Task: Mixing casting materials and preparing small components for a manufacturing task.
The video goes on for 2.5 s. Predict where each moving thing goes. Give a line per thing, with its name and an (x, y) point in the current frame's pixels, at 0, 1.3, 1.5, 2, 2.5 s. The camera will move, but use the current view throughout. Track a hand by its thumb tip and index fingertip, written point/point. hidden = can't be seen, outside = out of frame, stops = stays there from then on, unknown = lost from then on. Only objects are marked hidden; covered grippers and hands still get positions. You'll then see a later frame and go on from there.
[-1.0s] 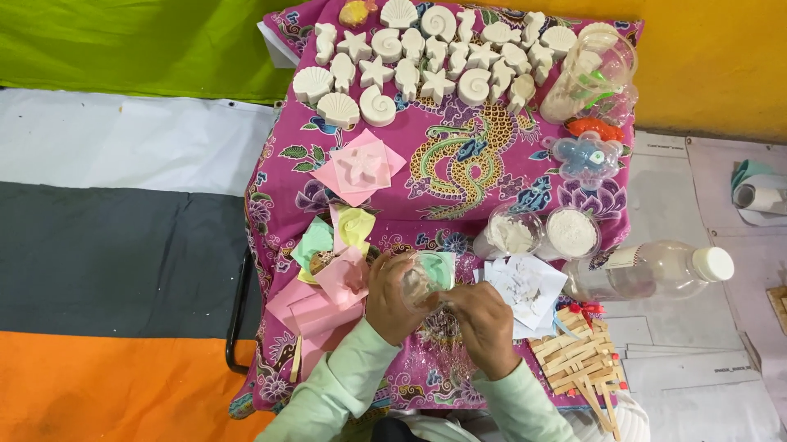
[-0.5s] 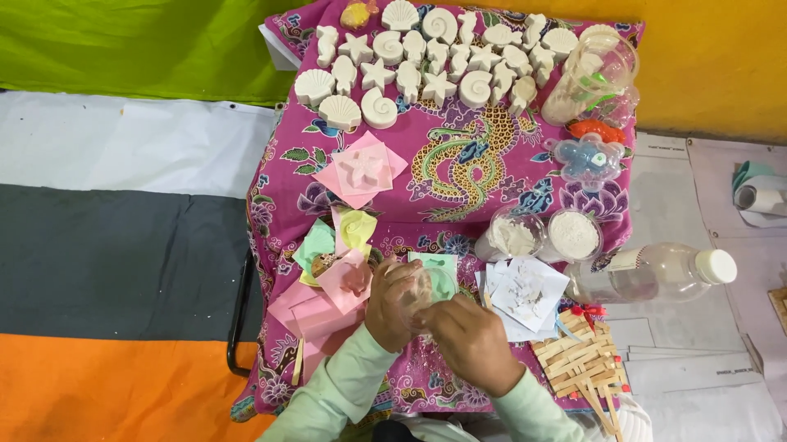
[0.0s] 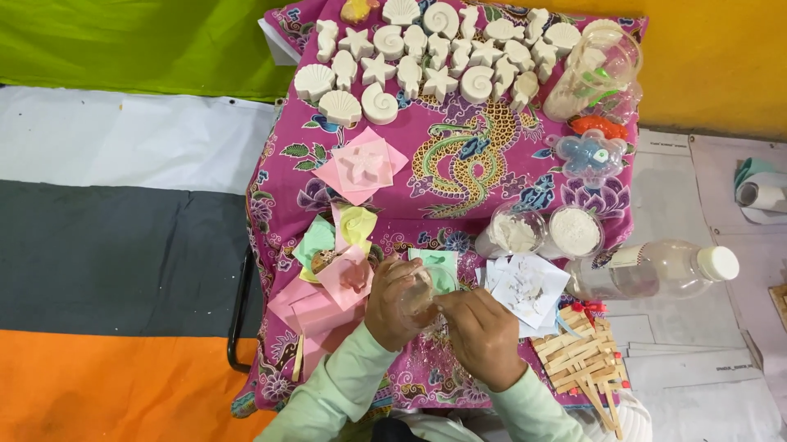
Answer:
small metal spoon: (432, 301) (437, 302) (439, 298) (446, 294) (448, 287)
left hand: (438, 295)/(412, 282) (450, 293)/(417, 280) (448, 292)/(417, 278) (444, 292)/(428, 282) (444, 287)/(408, 261)
right hand: (445, 304)/(437, 304) (454, 304)/(444, 299) (459, 302)/(450, 294) (465, 294)/(453, 289) (489, 290)/(478, 287)

